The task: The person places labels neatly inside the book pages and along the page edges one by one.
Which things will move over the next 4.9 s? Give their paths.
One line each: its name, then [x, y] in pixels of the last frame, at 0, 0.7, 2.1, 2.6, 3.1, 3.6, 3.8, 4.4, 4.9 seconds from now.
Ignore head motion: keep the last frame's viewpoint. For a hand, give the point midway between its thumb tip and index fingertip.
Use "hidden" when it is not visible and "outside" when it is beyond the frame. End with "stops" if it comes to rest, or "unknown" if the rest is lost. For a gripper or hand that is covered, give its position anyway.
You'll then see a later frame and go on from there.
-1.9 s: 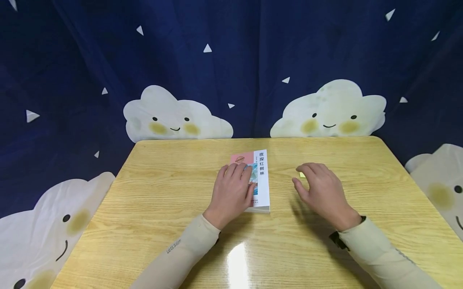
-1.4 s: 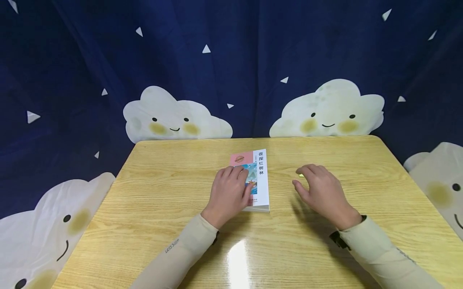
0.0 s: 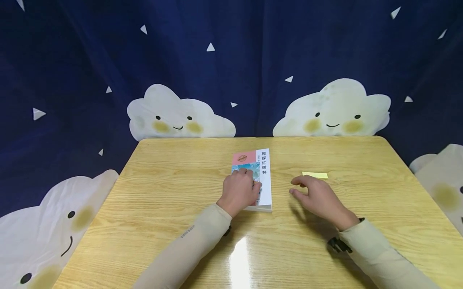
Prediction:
paperback book: [252, 178] [252, 178] [250, 181] [250, 181] [250, 179] [251, 179] [254, 178] [262, 177] [248, 177]
left hand: [256, 183] [268, 188] [269, 189] [268, 190] [263, 189] [266, 186] [269, 184] [259, 173] [223, 174]
right hand: [293, 186] [294, 188] [295, 190] [295, 191] [293, 191] [287, 190] [287, 189] [272, 182] [255, 182]

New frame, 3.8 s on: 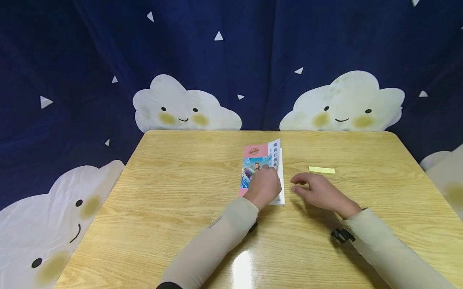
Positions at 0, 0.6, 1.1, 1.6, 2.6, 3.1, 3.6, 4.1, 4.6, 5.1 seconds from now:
paperback book: [261, 173] [269, 172] [255, 171] [251, 172] stops
left hand: [275, 178] [265, 167] [229, 168] [219, 172] [250, 181] stops
right hand: [293, 184] [278, 176] [261, 176] [253, 182] [265, 188] [267, 188] [269, 186] [317, 164] [322, 169] [322, 168]

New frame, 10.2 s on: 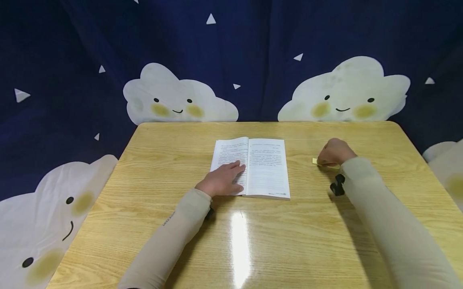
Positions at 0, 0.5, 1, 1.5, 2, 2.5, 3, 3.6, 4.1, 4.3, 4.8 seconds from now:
yellow sticky label: [316, 161] [317, 160] [317, 160] [316, 159] [317, 159] [317, 159] [316, 160] [316, 159] [317, 153] [309, 149] [294, 148]
right hand: [326, 161] [327, 161] [327, 161] [326, 163] [327, 162] [326, 162] [322, 161] [321, 159] [318, 152] [310, 148] [295, 147]

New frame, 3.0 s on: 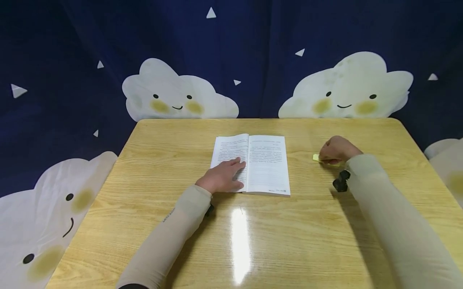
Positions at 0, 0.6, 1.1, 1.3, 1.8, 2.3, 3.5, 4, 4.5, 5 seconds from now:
yellow sticky label: [317, 157] [317, 157] [318, 150] [310, 147] [294, 145] [290, 147] [285, 146] stops
right hand: [323, 159] [322, 157] [319, 150] [311, 146] [296, 144] [290, 145] stops

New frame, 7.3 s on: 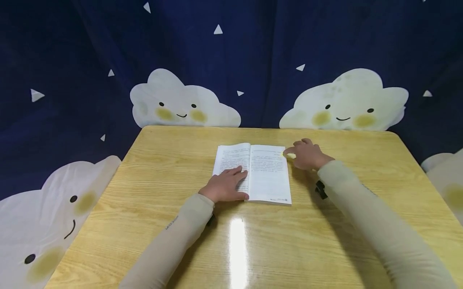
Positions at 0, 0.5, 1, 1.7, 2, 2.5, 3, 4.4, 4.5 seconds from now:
right hand: [291, 156] [291, 157] [301, 147] [324, 152] [331, 156] [335, 165] [333, 168] [330, 171] [329, 171]

